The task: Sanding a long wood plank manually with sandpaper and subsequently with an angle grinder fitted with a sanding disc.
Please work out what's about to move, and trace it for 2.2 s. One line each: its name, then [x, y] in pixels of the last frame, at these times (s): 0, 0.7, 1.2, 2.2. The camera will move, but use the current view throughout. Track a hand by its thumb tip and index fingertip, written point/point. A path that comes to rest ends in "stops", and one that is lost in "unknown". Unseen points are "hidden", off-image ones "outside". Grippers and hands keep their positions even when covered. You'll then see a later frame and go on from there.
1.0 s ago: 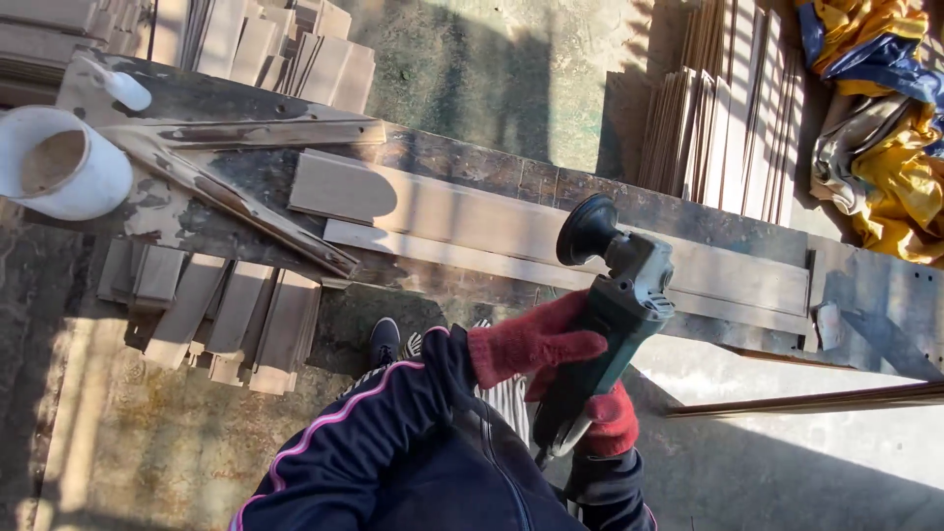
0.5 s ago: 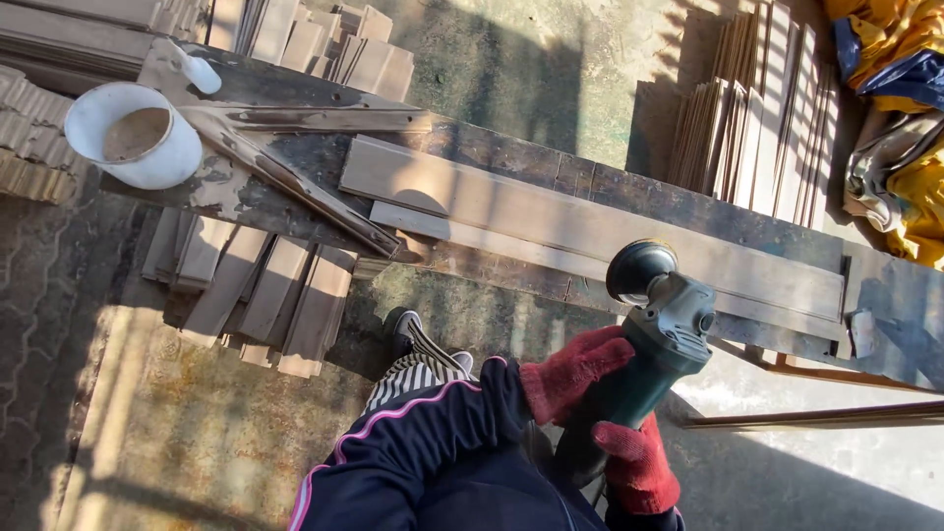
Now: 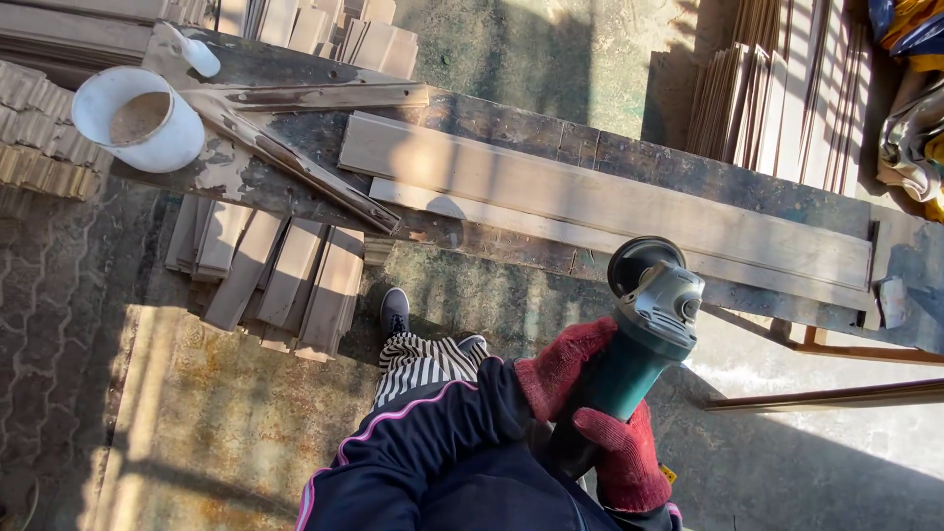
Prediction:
teal and silver angle grinder: [631, 358] [519, 244] [522, 234] [475, 206]
left hand: [611, 337]/[635, 340] [547, 271]/[530, 245] [548, 263]/[534, 245] [506, 226]/[492, 215]
right hand: [587, 422]/[586, 373] [480, 317]/[505, 303] [484, 296]/[506, 290] [450, 267]/[468, 262]

